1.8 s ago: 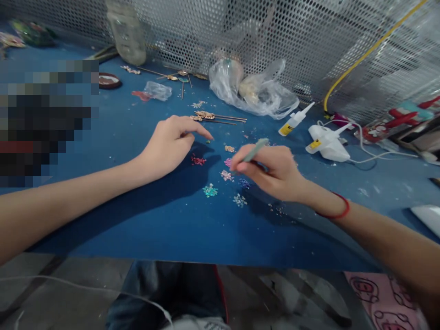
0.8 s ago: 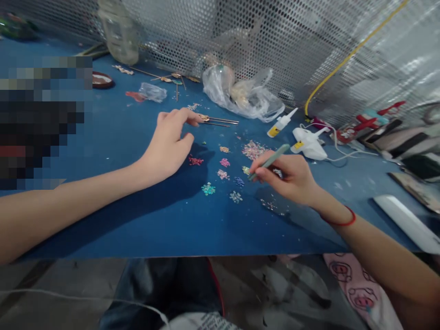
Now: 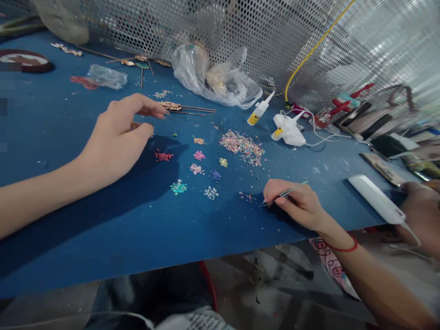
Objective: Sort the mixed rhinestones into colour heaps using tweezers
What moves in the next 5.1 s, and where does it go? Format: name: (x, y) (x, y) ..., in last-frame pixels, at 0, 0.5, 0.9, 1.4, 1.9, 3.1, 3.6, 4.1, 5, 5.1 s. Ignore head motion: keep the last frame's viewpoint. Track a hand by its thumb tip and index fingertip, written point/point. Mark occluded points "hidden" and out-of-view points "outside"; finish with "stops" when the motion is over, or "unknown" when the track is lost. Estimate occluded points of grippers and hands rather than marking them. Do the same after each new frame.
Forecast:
pale green tweezers: (282, 194) (287, 196) (250, 150) (209, 158) (253, 164) (266, 182) (267, 182) (268, 188) (258, 173) (242, 161)
left hand: (147, 126)/(165, 115) (144, 129)/(169, 119) (148, 129)/(172, 121) (156, 135)/(176, 155) (157, 138)/(194, 156) (171, 148)/(199, 164) (172, 149)/(198, 164) (174, 151)/(196, 164) (172, 151)/(198, 165) (170, 151)/(197, 166)
right hand: (275, 200)/(267, 205) (277, 204)/(268, 208) (235, 162)/(230, 169) (197, 166)/(195, 173) (239, 175)/(236, 181) (251, 186)/(249, 192) (253, 187)/(249, 192) (257, 196)/(249, 199) (244, 181)/(238, 185) (228, 170)/(224, 176)

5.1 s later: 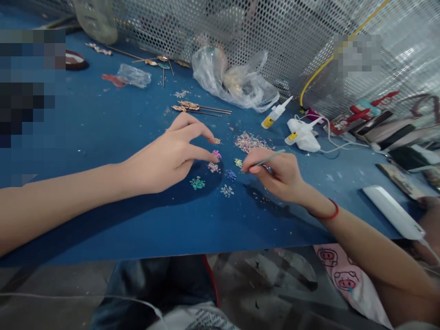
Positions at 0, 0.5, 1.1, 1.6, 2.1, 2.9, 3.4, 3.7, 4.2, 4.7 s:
pale green tweezers: (263, 161) (230, 160) (230, 158) (229, 157) (239, 150) (236, 152) (233, 158) (233, 157) (235, 156) (234, 163)
left hand: (193, 148)/(215, 164) (188, 147)/(210, 168) (188, 150)/(210, 168) (194, 157)/(218, 178) (195, 156)/(214, 175) (197, 154)/(214, 176) (195, 152)/(208, 174) (193, 151)/(210, 174) (194, 152)/(210, 174) (194, 156)/(209, 174)
right hand: (249, 170)/(243, 175) (222, 166)/(217, 168) (219, 167)/(219, 172) (218, 165)/(219, 171) (226, 161)/(223, 163) (222, 161)/(221, 164) (219, 166)/(216, 166) (219, 164)/(215, 166) (222, 165)/(220, 168) (221, 172)/(219, 175)

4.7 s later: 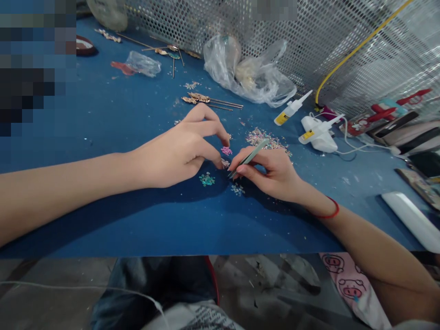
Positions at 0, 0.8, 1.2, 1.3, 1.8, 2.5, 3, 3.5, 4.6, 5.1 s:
pale green tweezers: (249, 159) (240, 167) (239, 167) (239, 166) (242, 163) (282, 144) (312, 165) (256, 152) (238, 173) (232, 170)
left hand: (205, 149)/(219, 169) (199, 136)/(221, 158) (201, 135)/(220, 158) (202, 135)/(220, 158) (203, 139)/(222, 161) (243, 173)/(239, 177) (256, 183)/(236, 190) (280, 302)/(260, 293) (183, 103)/(187, 126) (183, 104)/(186, 128)
right hand: (234, 168)/(231, 171) (228, 177)/(227, 181) (227, 175)/(229, 183) (227, 173)/(229, 182) (227, 171)/(231, 180) (259, 158)/(246, 169) (276, 178)/(258, 180) (237, 159)/(232, 165) (224, 178)/(224, 187) (220, 176)/(221, 188)

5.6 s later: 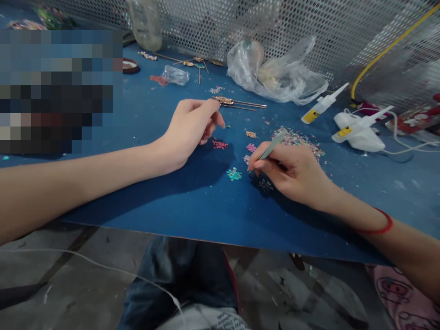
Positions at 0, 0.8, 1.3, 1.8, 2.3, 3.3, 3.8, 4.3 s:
pale green tweezers: (266, 153) (351, 145) (383, 133) (346, 110) (279, 148) (278, 163) (305, 148) (330, 136)
left hand: (217, 105)/(220, 126) (288, 171)/(266, 169) (270, 156)/(260, 168) (317, 287)/(302, 279) (301, 54)/(259, 137) (233, 74)/(231, 123) (272, 122)/(252, 157) (301, 178)/(271, 183)
right hand: (250, 161)/(252, 172) (297, 150)/(275, 165) (338, 132)/(300, 136) (321, 107)/(297, 124) (265, 161)/(265, 170) (260, 177)/(261, 182) (286, 158)/(276, 169) (310, 146)/(291, 159)

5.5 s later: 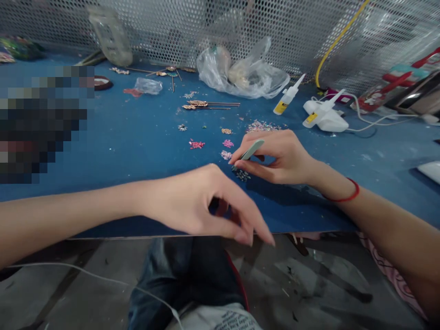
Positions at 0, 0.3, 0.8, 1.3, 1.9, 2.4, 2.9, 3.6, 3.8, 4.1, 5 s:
pale green tweezers: (247, 154) (246, 156) (249, 159) (250, 160) (249, 167) (250, 163) (238, 147) (241, 155) stops
left hand: (252, 235)/(271, 247) (202, 104)/(201, 116) (197, 103)/(195, 118) (191, 105)/(197, 120) (190, 108)/(199, 123) (192, 108)/(199, 123) (195, 110)/(199, 125) stops
right hand: (235, 166)/(235, 170) (234, 169)/(235, 175) (233, 168)/(234, 176) (236, 170)/(235, 177) (234, 173)/(235, 181) (234, 171)/(234, 179) (224, 159)/(230, 166) (226, 164)/(232, 171) (225, 165)/(231, 171) (227, 164)/(231, 170) (227, 162)/(231, 169)

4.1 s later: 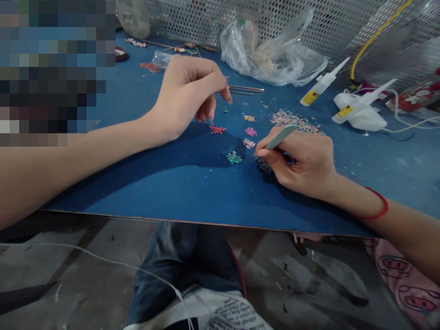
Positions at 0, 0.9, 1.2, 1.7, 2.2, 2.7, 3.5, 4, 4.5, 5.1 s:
pale green tweezers: (276, 141) (273, 139) (274, 141) (277, 139) (273, 134) (274, 130) (278, 129) (280, 129) (282, 128) (284, 127)
right hand: (255, 151)/(257, 159) (255, 149)/(257, 158) (255, 149)/(259, 160) (257, 149)/(257, 155) (254, 146)/(255, 152) (255, 141)/(255, 153) (257, 142)/(256, 153) (258, 141)/(255, 152) stops

